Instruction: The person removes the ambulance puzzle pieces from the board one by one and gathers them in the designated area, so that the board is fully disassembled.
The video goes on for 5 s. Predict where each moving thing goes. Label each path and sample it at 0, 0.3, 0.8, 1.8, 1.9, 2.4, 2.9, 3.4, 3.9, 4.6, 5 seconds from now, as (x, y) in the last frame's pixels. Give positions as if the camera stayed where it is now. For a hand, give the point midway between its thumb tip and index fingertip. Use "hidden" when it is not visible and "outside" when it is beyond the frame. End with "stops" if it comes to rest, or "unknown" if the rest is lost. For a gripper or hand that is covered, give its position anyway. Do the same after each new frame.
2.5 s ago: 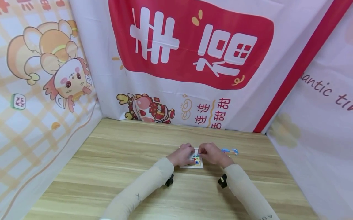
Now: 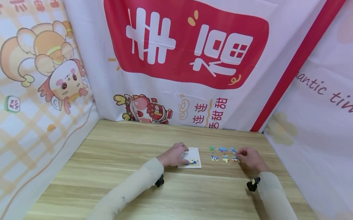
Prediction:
dark blue and yellow striped puzzle piece: hidden (183, 162) (183, 162) (184, 162) (184, 162) (184, 161) (184, 160) (200, 155) (218, 167) stops
left hand: (186, 156) (179, 159) stops
right hand: (233, 155) (221, 154) (189, 157) (184, 160) (184, 160) (182, 159) (182, 157) (200, 152) (216, 162) (213, 163) (199, 160)

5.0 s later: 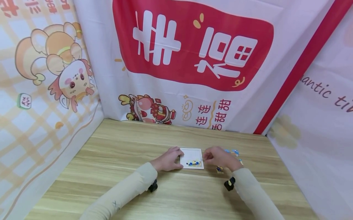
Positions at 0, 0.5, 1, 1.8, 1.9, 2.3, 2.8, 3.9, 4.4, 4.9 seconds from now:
blue and yellow puzzle piece with black spot: (191, 164) (191, 164) (191, 164) (191, 163) (191, 163) (196, 160) (220, 163) (230, 171) stops
right hand: (202, 161) (191, 163) (192, 163) (192, 161) (191, 161) (197, 158) (221, 162) (229, 167) (208, 161) (196, 162)

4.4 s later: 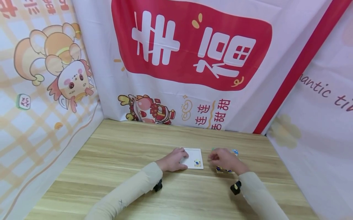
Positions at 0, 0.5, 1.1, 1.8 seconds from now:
cream corner puzzle piece with blue spot: (197, 163) (197, 163) (198, 161) (223, 162)
right hand: (207, 161) (195, 162) (196, 160) (222, 158)

